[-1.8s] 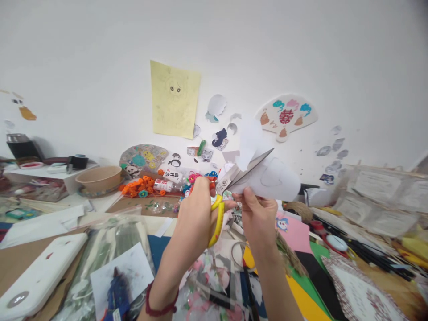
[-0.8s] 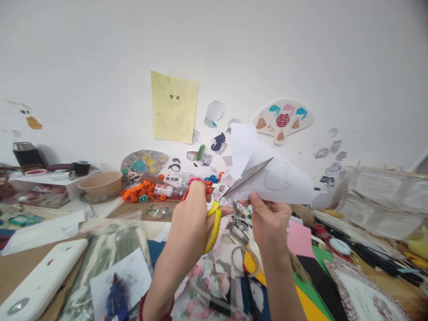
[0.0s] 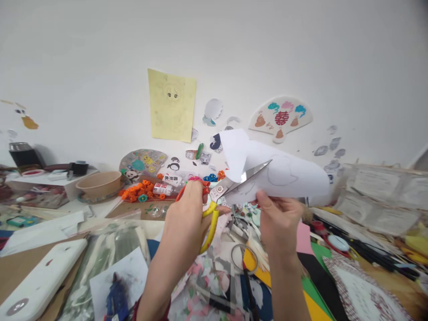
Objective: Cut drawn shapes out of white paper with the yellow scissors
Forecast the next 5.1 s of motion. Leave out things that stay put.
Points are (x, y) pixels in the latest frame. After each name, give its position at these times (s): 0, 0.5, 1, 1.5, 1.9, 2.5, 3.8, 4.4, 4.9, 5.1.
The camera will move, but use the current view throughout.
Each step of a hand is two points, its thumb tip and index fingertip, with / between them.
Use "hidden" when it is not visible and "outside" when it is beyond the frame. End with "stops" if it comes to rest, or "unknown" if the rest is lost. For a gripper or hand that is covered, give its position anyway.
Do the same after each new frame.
scissors with yellow and red handles: (218, 193) (216, 201) (218, 211) (215, 207) (209, 210) (224, 203) (230, 200) stops
white paper with drawn shapes: (274, 170) (265, 179) (281, 187) (269, 187) (262, 182) (292, 167) (301, 169) stops
left hand: (213, 203)/(205, 204) (212, 214)/(200, 205) (212, 221)/(204, 210) (220, 218)/(209, 211) (208, 225)/(201, 219) (224, 218)/(220, 203) (226, 215)/(226, 199) stops
right hand: (257, 192)/(258, 191) (282, 190)/(281, 184) (301, 199)/(296, 189) (287, 190)/(283, 179) (282, 183)/(283, 175) (298, 182)/(302, 181) (295, 186)/(308, 174) stops

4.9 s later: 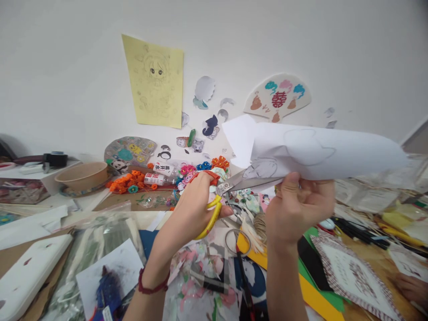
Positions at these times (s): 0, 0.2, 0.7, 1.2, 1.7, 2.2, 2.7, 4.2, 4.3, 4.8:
scissors with yellow and red handles: (223, 188) (223, 188) (223, 189) (223, 188) (223, 188) (223, 188) (222, 188) (226, 190) (226, 190) (230, 194)
white paper with drawn shapes: (302, 152) (303, 152) (302, 152) (303, 151) (303, 152) (303, 153) (302, 153) (300, 153) (299, 153) (289, 155)
left hand: (218, 204)/(218, 187) (218, 204)/(217, 187) (218, 204)/(217, 189) (218, 204)/(217, 190) (218, 204)/(215, 192) (219, 202)/(214, 192) (215, 201)/(215, 192) (222, 200)/(214, 195) stops
right hand: (294, 169)/(306, 159) (295, 170)/(305, 157) (292, 171)/(308, 158) (289, 171)/(309, 157) (290, 171)/(310, 157) (290, 171)/(308, 157) (292, 171)/(305, 158) (297, 169)/(304, 164) (296, 169)/(304, 169) (296, 172)/(307, 171)

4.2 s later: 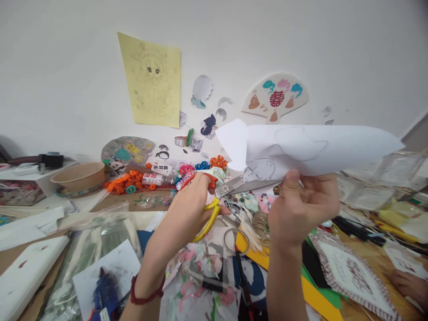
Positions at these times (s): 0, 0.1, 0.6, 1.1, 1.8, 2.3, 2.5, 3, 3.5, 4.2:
scissors with yellow and red handles: (224, 189) (224, 189) (228, 193) (231, 196) (232, 200) stops
white paper with drawn shapes: (298, 152) (296, 152) (286, 154) (293, 153) (287, 160) (278, 163) (284, 161) (289, 161) stops
left hand: (220, 200)/(212, 195) (220, 200)/(211, 195) (223, 203)/(211, 196) (226, 209)/(215, 195) (232, 215)/(217, 196) (230, 219)/(219, 194) (229, 216)/(218, 197) (225, 211)/(218, 200) stops
right hand: (294, 168)/(301, 163) (293, 168)/(301, 167) (293, 171)/(304, 169) (300, 174)/(315, 170) (298, 173)/(312, 166) (293, 176)/(307, 169) (298, 175)/(311, 167) (301, 177)/(317, 170) (300, 177)/(318, 168) (298, 176)/(314, 170)

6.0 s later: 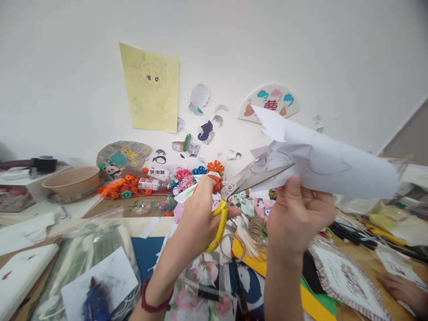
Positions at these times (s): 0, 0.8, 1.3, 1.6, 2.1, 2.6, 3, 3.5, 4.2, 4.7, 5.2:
scissors with yellow and red handles: (228, 191) (227, 190) (227, 190) (227, 191) (227, 192) (226, 193) (203, 186) (191, 180) (192, 181) (190, 179) (188, 189)
white paper with drawn shapes: (314, 160) (319, 162) (321, 162) (322, 162) (324, 162) (324, 162) (322, 162) (276, 161) (267, 162) (284, 162) (289, 159)
left hand: (231, 203)/(220, 193) (224, 203)/(215, 195) (225, 202)/(218, 191) (225, 201)/(218, 193) (223, 205)/(215, 197) (225, 205)/(216, 196) (220, 197)/(208, 194) (223, 189)/(204, 194) (219, 191)/(205, 195) (219, 187)/(205, 195) (188, 202)/(182, 193)
right hand: (287, 175)/(308, 163) (297, 177)/(313, 168) (296, 178)/(314, 168) (296, 178)/(316, 166) (297, 178)/(318, 167) (295, 177)/(320, 167) (296, 176)/(317, 166) (263, 177)/(277, 164) (259, 177)/(269, 165) (271, 175)/(284, 164) (278, 175)/(295, 161)

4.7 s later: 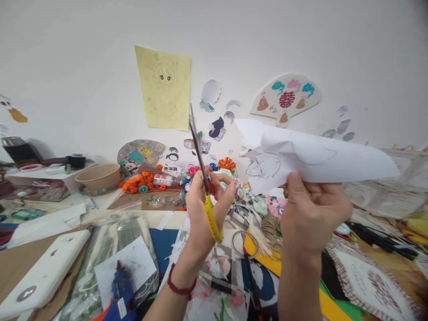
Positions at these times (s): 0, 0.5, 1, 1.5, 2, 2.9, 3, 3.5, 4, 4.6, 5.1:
scissors with yellow and red handles: (204, 174) (201, 184) (219, 190) stops
white paper with drawn shapes: (304, 157) (311, 153) (295, 156) (296, 154) (297, 155) (293, 154) (293, 154) (295, 154) (297, 154) stops
left hand: (233, 183)/(219, 190) (201, 197)/(196, 188) (218, 204)/(213, 192) stops
right hand: (289, 171)/(304, 159) (297, 170)/(317, 156) (279, 171)/(291, 166) (276, 173)/(291, 165) (276, 173)/(292, 166) (274, 174)/(292, 161) (275, 173)/(294, 161) stops

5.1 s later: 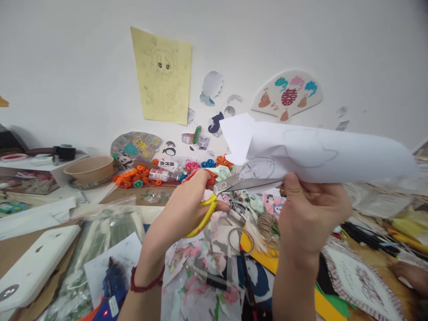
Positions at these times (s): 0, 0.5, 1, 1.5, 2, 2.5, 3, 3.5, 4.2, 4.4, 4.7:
scissors with yellow and red handles: (221, 186) (222, 187) (223, 190) (227, 194) (228, 206) (228, 209) (227, 191) (234, 185) (235, 183) stops
white paper with drawn shapes: (307, 152) (307, 153) (299, 155) (288, 156) (270, 169) (270, 170) (317, 150) (338, 157) (340, 160) stops
left hand: (218, 200)/(213, 188) (218, 201)/(205, 193) (217, 203)/(209, 194) (221, 204)/(213, 195) (227, 221)/(220, 197) (227, 222)/(224, 202) (222, 213)/(221, 193) (238, 199)/(228, 185) (243, 197)/(226, 186) (242, 195)/(226, 185) (243, 194)/(225, 189)
right hand: (284, 171)/(302, 161) (284, 172)/(303, 161) (285, 173)/(301, 163) (287, 176)/(304, 168) (284, 181)/(295, 174) (291, 179)/(300, 171) (316, 168)/(327, 166) (304, 169)/(320, 161) (303, 169)/(319, 163) (299, 169)/(315, 166) (296, 170)/(314, 165)

